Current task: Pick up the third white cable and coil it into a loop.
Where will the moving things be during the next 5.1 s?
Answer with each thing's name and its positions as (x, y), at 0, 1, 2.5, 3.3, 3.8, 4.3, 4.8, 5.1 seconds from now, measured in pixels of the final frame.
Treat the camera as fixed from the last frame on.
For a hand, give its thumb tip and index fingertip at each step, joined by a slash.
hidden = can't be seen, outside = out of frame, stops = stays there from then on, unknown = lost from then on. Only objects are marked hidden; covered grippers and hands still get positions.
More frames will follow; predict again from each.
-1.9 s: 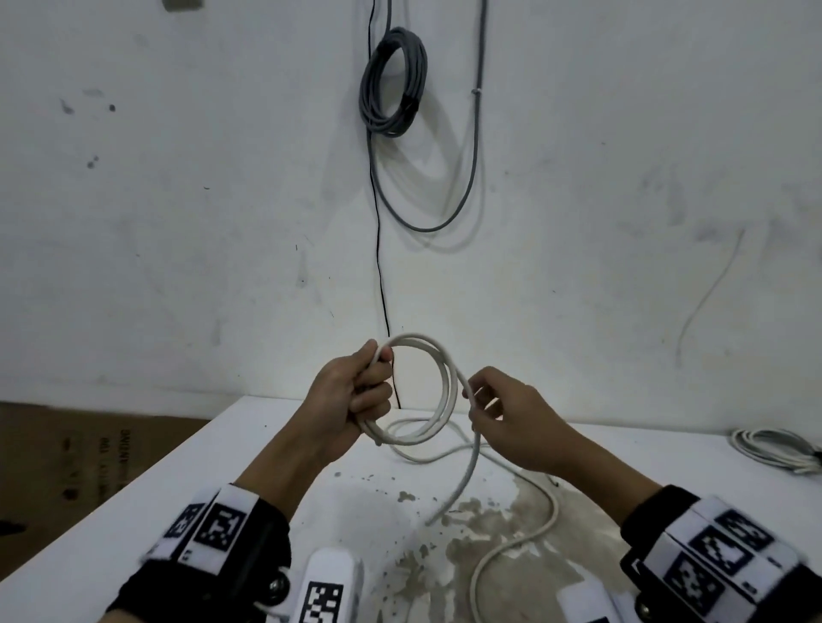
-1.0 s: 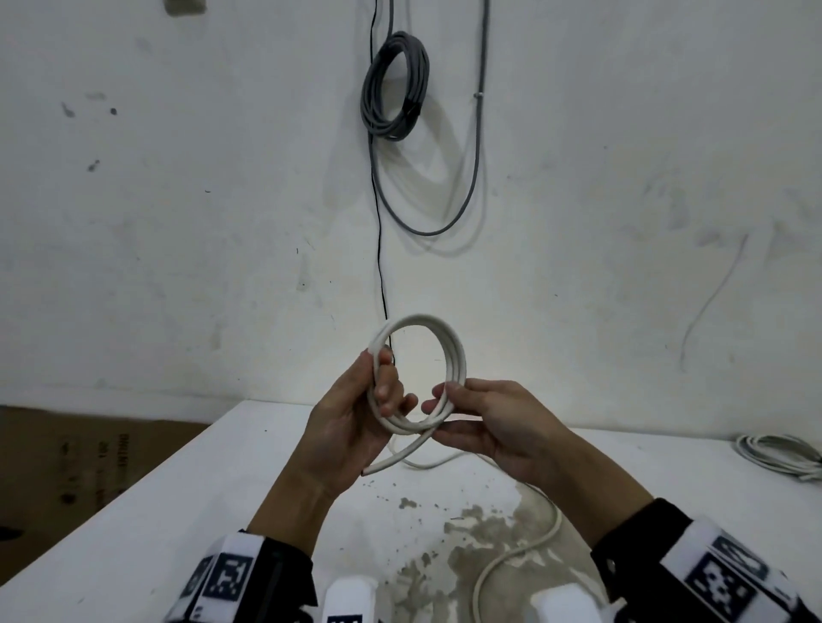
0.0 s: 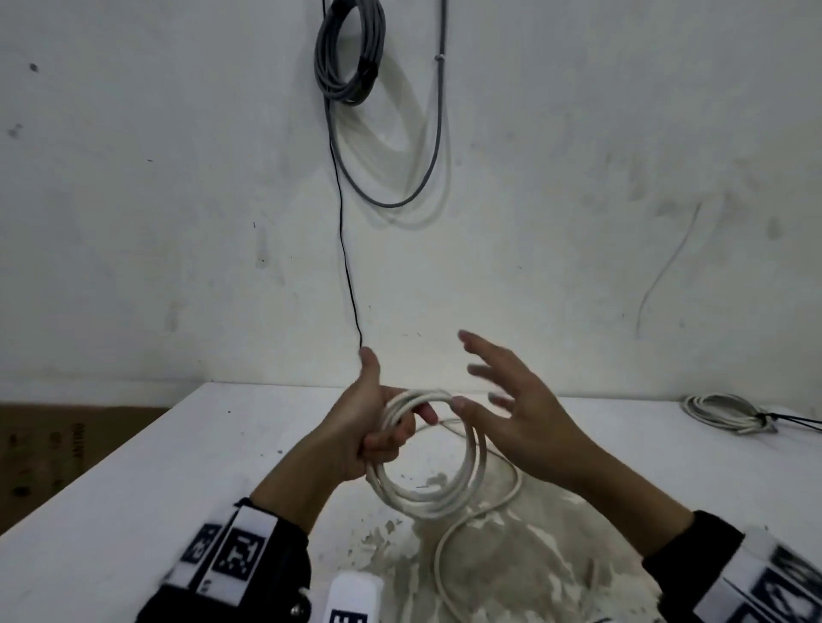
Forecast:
white cable: (428, 453) (483, 496) (429, 394) (405, 375) (409, 395) (449, 454) (471, 449) (502, 478)
left hand: (373, 338)/(435, 419) (483, 367)/(504, 423) (383, 337)/(388, 363) (346, 340)/(377, 360) (359, 339)/(378, 373) (399, 376)/(465, 396) (442, 370)/(476, 398) (479, 393)/(506, 424)
right hand: (450, 398)/(450, 346) (480, 414)/(470, 424) (505, 527)/(475, 486) (412, 438)/(425, 433) (429, 418)/(445, 429) (472, 360)/(482, 410) (498, 363)/(495, 405) (509, 412)/(483, 386)

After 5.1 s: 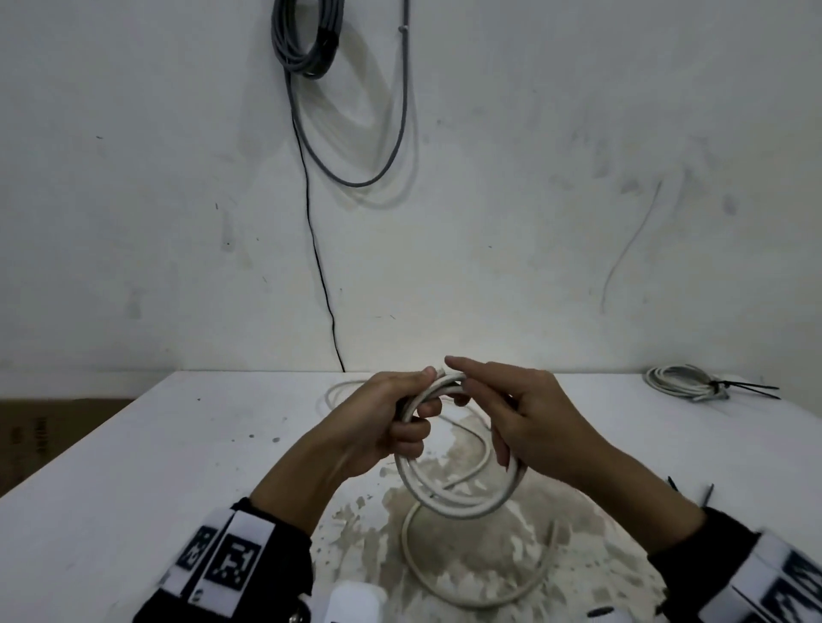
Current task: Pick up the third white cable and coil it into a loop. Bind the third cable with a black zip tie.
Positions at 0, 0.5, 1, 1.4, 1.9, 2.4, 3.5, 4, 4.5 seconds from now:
white cable: (460, 446) (533, 481) (618, 528) (618, 534) (585, 524) (515, 506) (492, 492) (492, 476) (479, 465)
black zip tie: (708, 496) (708, 496) (703, 510) (700, 519) (611, 477) (530, 478) (483, 369) (472, 353) (490, 377)
left hand: (439, 365)/(464, 394) (523, 401)/(530, 428) (597, 465)/(610, 456) (601, 470)/(612, 454) (576, 463)/(581, 435) (503, 434)/(517, 419) (471, 421)/(482, 388) (472, 396)/(486, 384) (458, 398)/(465, 378)
right hand: (467, 383)/(442, 359) (537, 418)/(541, 425) (651, 452)/(638, 472) (726, 521)/(775, 531) (644, 444)/(615, 427) (515, 455)/(503, 416) (474, 413)/(478, 394) (473, 391)/(461, 382) (496, 346)/(478, 355)

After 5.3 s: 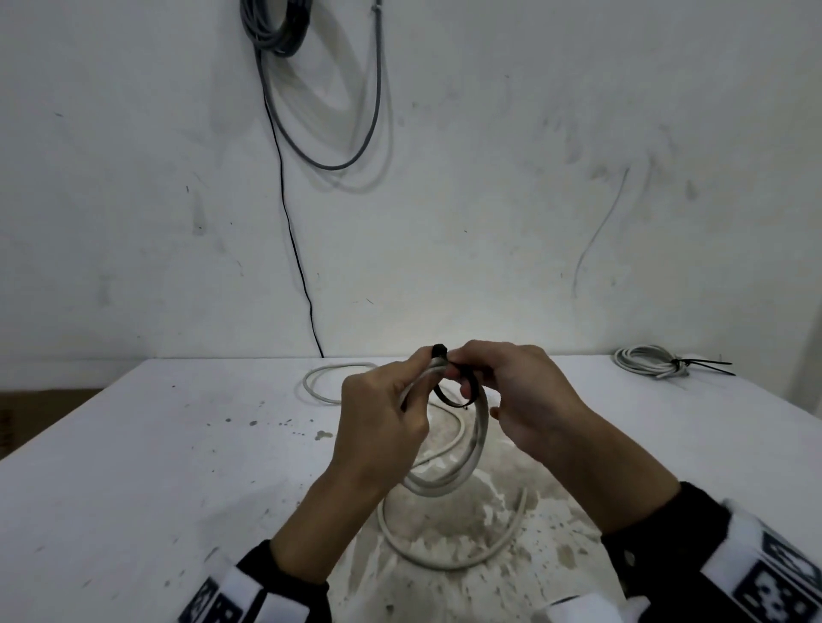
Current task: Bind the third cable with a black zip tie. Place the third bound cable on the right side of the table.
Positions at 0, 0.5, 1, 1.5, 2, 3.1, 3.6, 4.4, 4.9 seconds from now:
white cable: (443, 428) (447, 452) (459, 480) (453, 491) (455, 451) hidden (648, 353) stops
white cable: (439, 411) (439, 411) (439, 411) (439, 411) (439, 411) (439, 411) (439, 411) (390, 412) (366, 391)
black zip tie: (460, 390) (462, 408) (468, 386) (474, 376) (444, 379) hidden (666, 342) stops
left hand: (439, 369)/(459, 351) (452, 392)/(469, 365) (462, 404)/(490, 388) (472, 413)/(471, 435) (441, 387)/(458, 395) unknown
right hand: (452, 356)/(455, 371) (457, 364)/(455, 364) (462, 352)/(455, 360) (468, 339)/(464, 348) (475, 353)/(474, 354) unknown

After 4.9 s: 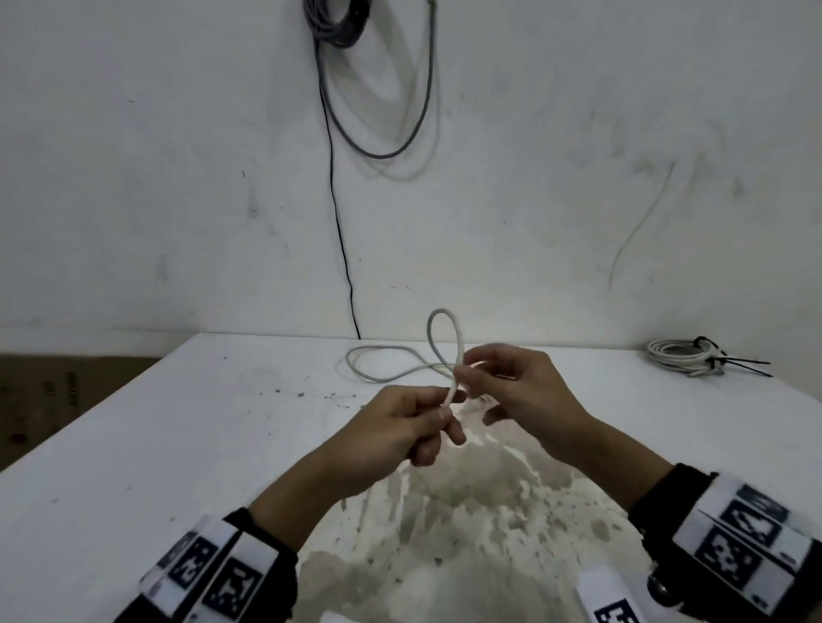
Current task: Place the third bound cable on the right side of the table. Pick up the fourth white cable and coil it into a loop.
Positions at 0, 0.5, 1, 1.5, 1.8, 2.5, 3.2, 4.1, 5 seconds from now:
white cable: (437, 360) (427, 374) (399, 384) (411, 367) (420, 385) (363, 285) (385, 300) (355, 304) (390, 306)
left hand: (447, 406)/(474, 402) (384, 292)/(390, 287) (306, 280)/(311, 262) (395, 335)/(413, 363) (398, 303)/(370, 330) (192, 221)/(205, 249) (318, 224)/(309, 269) (371, 291)/(368, 278) (335, 270)/(328, 300)
right hand: (459, 367)/(458, 361) (405, 420)/(403, 423) (465, 374)/(467, 393) (442, 308)/(436, 316) (434, 315)/(410, 314) (487, 272)/(477, 279) (393, 331)/(382, 311) (383, 331)/(381, 329) (423, 314)/(412, 251)

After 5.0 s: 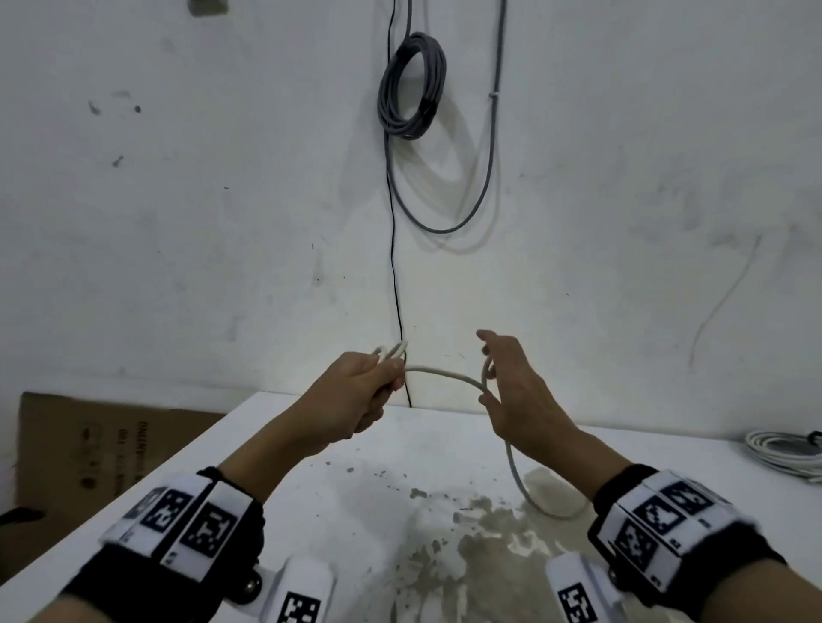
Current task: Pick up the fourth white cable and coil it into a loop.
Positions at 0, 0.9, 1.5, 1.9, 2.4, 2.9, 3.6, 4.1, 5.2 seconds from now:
white cable: (443, 374) (425, 413) (417, 395) (422, 419) (450, 416) (452, 403) (467, 402) (451, 371) (407, 359)
left hand: (400, 358)/(392, 392) (344, 350)/(345, 379) (395, 350)/(407, 365) (400, 338)/(386, 384) (420, 371)/(425, 382) (419, 341)/(444, 356) (418, 355)/(445, 358) (403, 324)/(416, 332) (459, 391)/(455, 379)
right hand: (485, 400)/(475, 334) (531, 383)/(566, 358) (477, 366)/(460, 361) (464, 372)/(429, 383) (478, 364)/(457, 351) (457, 399)/(470, 328) (482, 340)/(461, 332) (461, 368)/(490, 326) (456, 413)/(483, 419)

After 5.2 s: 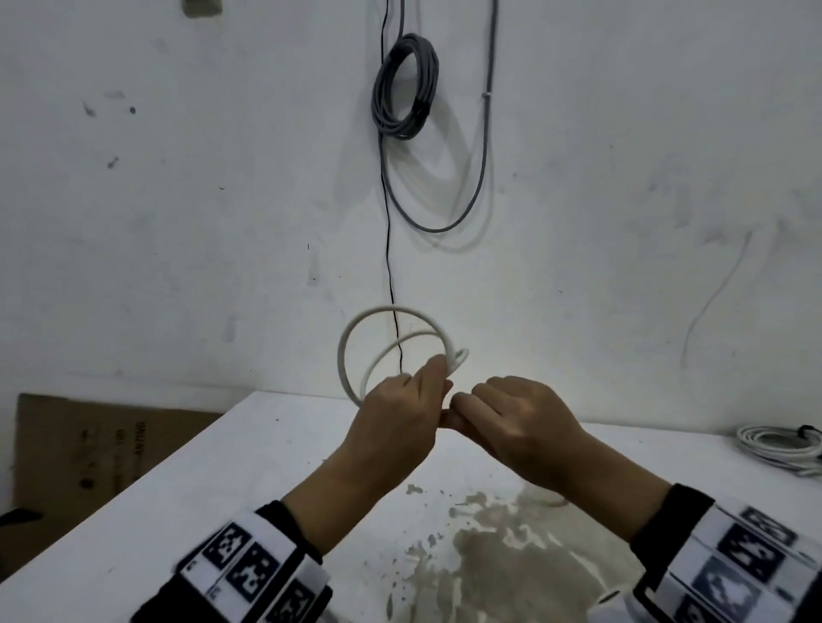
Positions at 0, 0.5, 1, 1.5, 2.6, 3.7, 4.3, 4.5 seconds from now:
white cable: (399, 356) (440, 451) (442, 428) (455, 428) (429, 358) (479, 455) (487, 500) (500, 511)
left hand: (451, 386)/(447, 375) (451, 388)/(434, 430) (422, 358)/(424, 390) (433, 351)/(425, 385) (361, 311)/(377, 342) (434, 327)/(487, 403) (444, 320)/(491, 439) (453, 332)/(490, 428)
right hand: (448, 408)/(475, 415) (493, 384)/(496, 376) (483, 349)/(460, 368) (480, 368)/(477, 411) (471, 436)/(471, 423) (487, 354)/(472, 400) (469, 405)/(457, 408) (465, 438)/(466, 442)

